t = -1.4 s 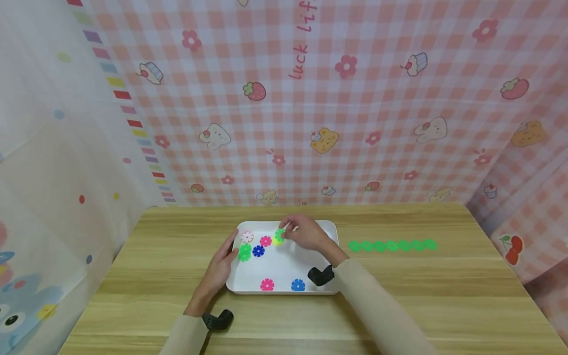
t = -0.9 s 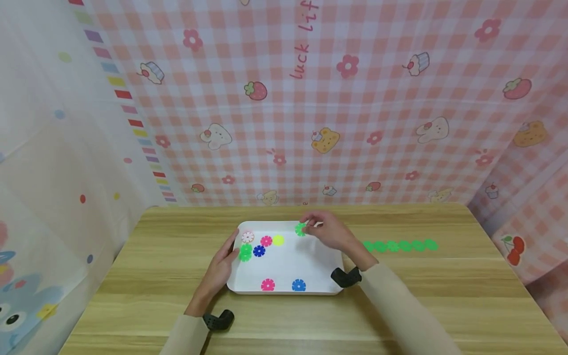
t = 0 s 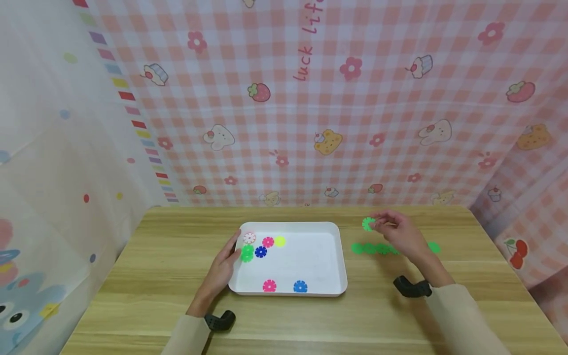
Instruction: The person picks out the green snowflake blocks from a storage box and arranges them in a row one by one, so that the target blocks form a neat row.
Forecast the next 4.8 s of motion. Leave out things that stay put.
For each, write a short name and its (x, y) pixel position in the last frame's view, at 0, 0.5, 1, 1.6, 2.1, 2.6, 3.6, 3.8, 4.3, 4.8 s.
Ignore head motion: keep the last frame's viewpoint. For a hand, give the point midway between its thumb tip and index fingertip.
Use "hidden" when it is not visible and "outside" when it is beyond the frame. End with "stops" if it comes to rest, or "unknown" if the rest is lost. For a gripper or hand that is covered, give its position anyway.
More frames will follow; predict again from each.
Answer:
green snowflake block: (368, 224) (411, 228) (443, 237) (447, 244) stops
right hand: (365, 219) (407, 222) (436, 233) (440, 239) (441, 240) (443, 240) (444, 240) (442, 237) (399, 216) (341, 214)

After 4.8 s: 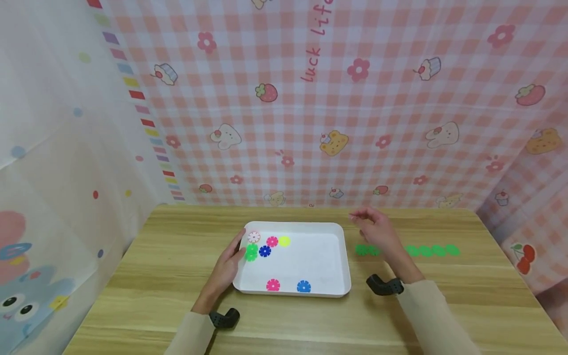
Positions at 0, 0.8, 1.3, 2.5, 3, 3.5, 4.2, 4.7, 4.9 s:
green snowflake block: (252, 250) (252, 250) (252, 250) (251, 253) (252, 254) (252, 254) (274, 251) (296, 243) (304, 240)
right hand: (346, 215) (264, 249) (254, 249) (253, 251) (254, 253) (256, 251) (274, 246) (294, 238) (302, 235)

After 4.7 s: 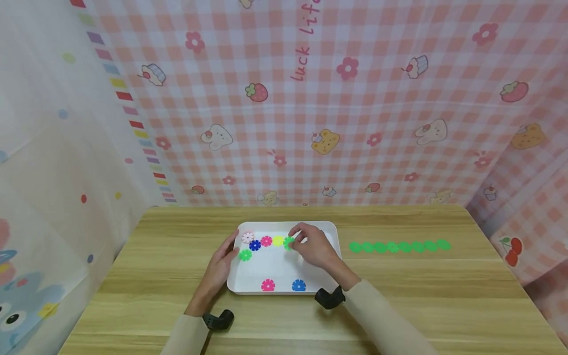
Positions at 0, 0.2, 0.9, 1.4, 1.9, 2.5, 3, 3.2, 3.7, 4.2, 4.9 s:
green snowflake block: (289, 243) (298, 239) (343, 234) (389, 232) (427, 233) (459, 240) (458, 242) stops
right hand: (288, 238) (296, 235) (340, 228) (385, 225) (420, 228) (450, 236) (450, 239) (449, 239) (451, 240) (453, 240) (442, 233)

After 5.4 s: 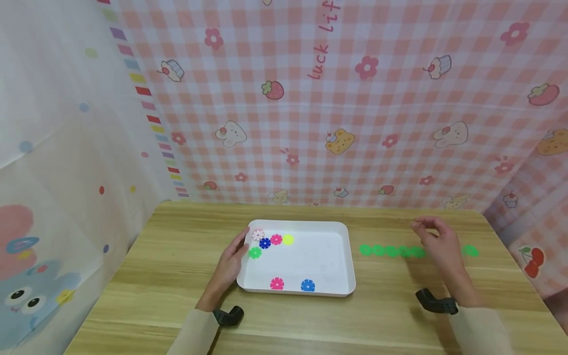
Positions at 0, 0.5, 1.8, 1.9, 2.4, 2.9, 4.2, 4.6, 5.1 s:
green snowflake block: (255, 252) (255, 252) (255, 252) (255, 252) (255, 252) (254, 258) (257, 259) (263, 259) (283, 250)
right hand: (406, 220) (345, 221) (258, 250) (257, 249) (257, 249) (255, 254) (259, 254) (264, 253) (283, 245)

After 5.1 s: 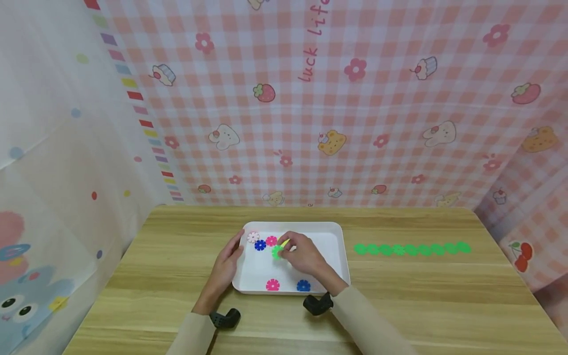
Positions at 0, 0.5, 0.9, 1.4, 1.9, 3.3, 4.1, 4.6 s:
green snowflake block: (278, 251) (307, 243) (332, 238) (374, 234) (422, 236) (477, 245) stops
right hand: (278, 246) (306, 239) (330, 233) (370, 229) (416, 231) (470, 239) (473, 242) (475, 244)

